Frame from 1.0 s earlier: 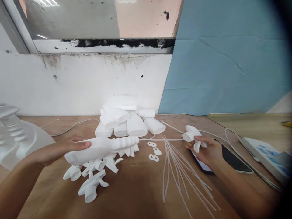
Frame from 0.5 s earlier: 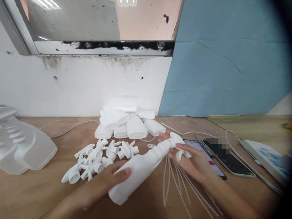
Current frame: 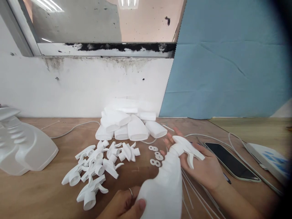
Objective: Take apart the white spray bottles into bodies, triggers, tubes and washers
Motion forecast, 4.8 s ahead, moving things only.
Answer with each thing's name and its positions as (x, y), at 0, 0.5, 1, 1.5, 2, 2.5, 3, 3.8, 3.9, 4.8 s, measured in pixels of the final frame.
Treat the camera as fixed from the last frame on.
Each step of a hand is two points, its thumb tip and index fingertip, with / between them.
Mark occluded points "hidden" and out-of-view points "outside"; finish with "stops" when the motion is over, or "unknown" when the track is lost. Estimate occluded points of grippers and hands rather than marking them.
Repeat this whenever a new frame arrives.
white spray bottle body: (164, 189) (170, 194) (152, 192) (145, 194) (146, 195) (147, 196) stops
white trigger spray head: (177, 146) (174, 147) (147, 144) (140, 148) (141, 148) stops
left hand: (149, 206)/(158, 202) outside/(149, 194) (141, 202)/(139, 181) (137, 179)/(136, 155) (137, 178)/(136, 154) (135, 176)/(134, 155) stops

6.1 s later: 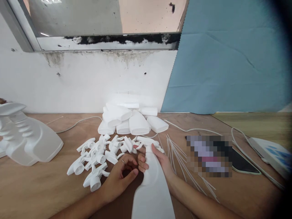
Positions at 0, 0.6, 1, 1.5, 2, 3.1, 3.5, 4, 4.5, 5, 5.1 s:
white spray bottle body: (153, 187) (154, 188) (138, 178) (49, 137) (47, 141) stops
white trigger spray head: (147, 142) (152, 142) (160, 128) (31, 108) (18, 111) stops
white trigger spray head: (128, 144) (128, 144) (128, 144) (128, 144) (128, 144) (137, 156) (136, 166) (140, 172) (142, 173) (139, 173) (139, 174)
left hand: (138, 169)/(138, 166) (142, 190)/(143, 185) (120, 192)/(122, 168) (55, 152)/(37, 147) (54, 152)/(38, 148) (125, 164)/(135, 156) (137, 172)/(133, 160) (137, 175)/(136, 158) (138, 177)/(145, 173) (142, 181)/(145, 166) (142, 180)/(145, 168)
right hand: (151, 143)/(142, 150) (150, 147)/(146, 154) (168, 142)/(147, 137) (165, 157)/(161, 158) (163, 162)/(156, 161) (158, 165)/(153, 155) (161, 163)/(155, 151) (162, 161)/(157, 152) (162, 161)/(156, 151) (155, 193)/(140, 174) (157, 191)/(141, 176)

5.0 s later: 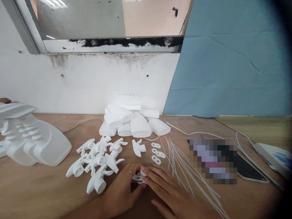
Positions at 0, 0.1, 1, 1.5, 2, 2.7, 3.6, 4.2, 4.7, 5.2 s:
white trigger spray head: (141, 178) (141, 178) (147, 182) (149, 185) (149, 183) (150, 184) stops
small white washer: (144, 173) (145, 175) (148, 179) (149, 180) (149, 180) (150, 181) (151, 183) (153, 183) (152, 184) hidden
thin white dip tube: hidden hidden hidden hidden hidden (212, 168) (179, 164) (177, 169) (166, 160) (157, 162)
left hand: (143, 185)/(147, 170) (143, 184)/(147, 172) (145, 191)/(150, 187) (147, 194)/(147, 191) (145, 191)/(148, 185) (144, 193)/(152, 177) (147, 194)/(153, 180) (149, 194)/(155, 180) (150, 195)/(155, 180) (150, 196)/(154, 175)
right hand: (157, 198)/(142, 178) (159, 197)/(142, 180) (154, 187)/(147, 185) (159, 189)/(149, 184) (171, 161)/(166, 153) (197, 166)/(188, 162) (169, 170)/(165, 172) (162, 177)/(157, 179) (155, 178)/(156, 188) (152, 185)/(149, 177)

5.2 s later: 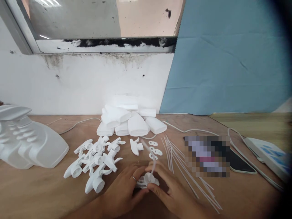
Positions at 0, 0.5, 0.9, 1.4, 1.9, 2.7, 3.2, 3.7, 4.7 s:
white trigger spray head: (149, 181) (146, 181) (159, 160) (190, 144) (188, 143) (186, 147) (184, 142) (160, 142) (135, 140)
thin white dip tube: (154, 158) (151, 150) (163, 122) (172, 126) (170, 127) hidden hidden hidden hidden
white spray bottle body: (118, 114) (118, 114) (119, 116) (104, 105) (94, 107) (141, 139) (149, 173) (166, 186) (144, 185)
left hand: (148, 191)/(152, 171) (149, 173)/(150, 156) (125, 125)/(127, 112) (99, 110)/(93, 104) (81, 106)/(79, 107) (126, 150)/(126, 123) (138, 182)/(142, 155) (161, 189)/(151, 177) (130, 143)/(131, 150)
right hand: (149, 181)/(147, 173) (151, 188)/(147, 167) (160, 166)/(162, 154) (193, 140)/(187, 132) (193, 138)/(185, 130) (186, 140)/(181, 132) (186, 143)/(178, 133) (167, 143)/(155, 157) (141, 145)/(132, 157)

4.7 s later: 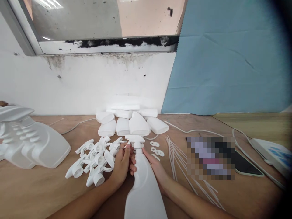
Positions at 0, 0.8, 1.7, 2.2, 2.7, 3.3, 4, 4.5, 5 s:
white trigger spray head: (136, 141) (137, 144) (138, 145) (138, 145) (139, 145) (139, 145) (139, 144) (142, 144) (146, 144)
white spray bottle body: (145, 187) (146, 189) (147, 189) (147, 190) (147, 190) (147, 190) (148, 191) (150, 191) (152, 191)
left hand: (130, 144)/(132, 152) (134, 147)/(133, 154) (135, 147)/(134, 156) (136, 147)/(135, 158) (137, 148)/(136, 159) (136, 148)/(135, 158) (136, 148)/(136, 157) (136, 147)/(138, 159) (136, 149)/(138, 171)
right hand: (141, 147)/(132, 158) (142, 147)/(134, 159) (143, 146)/(134, 159) (142, 147)/(135, 160) (143, 147)/(135, 159) (142, 147)/(134, 159) (144, 146)/(135, 156) (145, 145)/(137, 156) (146, 145)/(143, 157)

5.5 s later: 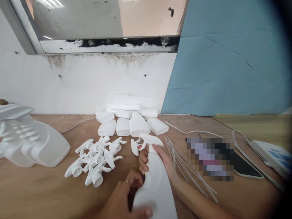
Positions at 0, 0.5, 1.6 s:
white trigger spray head: (151, 141) hidden (29, 112)
white spray bottle body: (156, 187) hidden (55, 140)
right hand: (153, 143)/(142, 149) (161, 166)/(151, 157) (155, 171)/(149, 170)

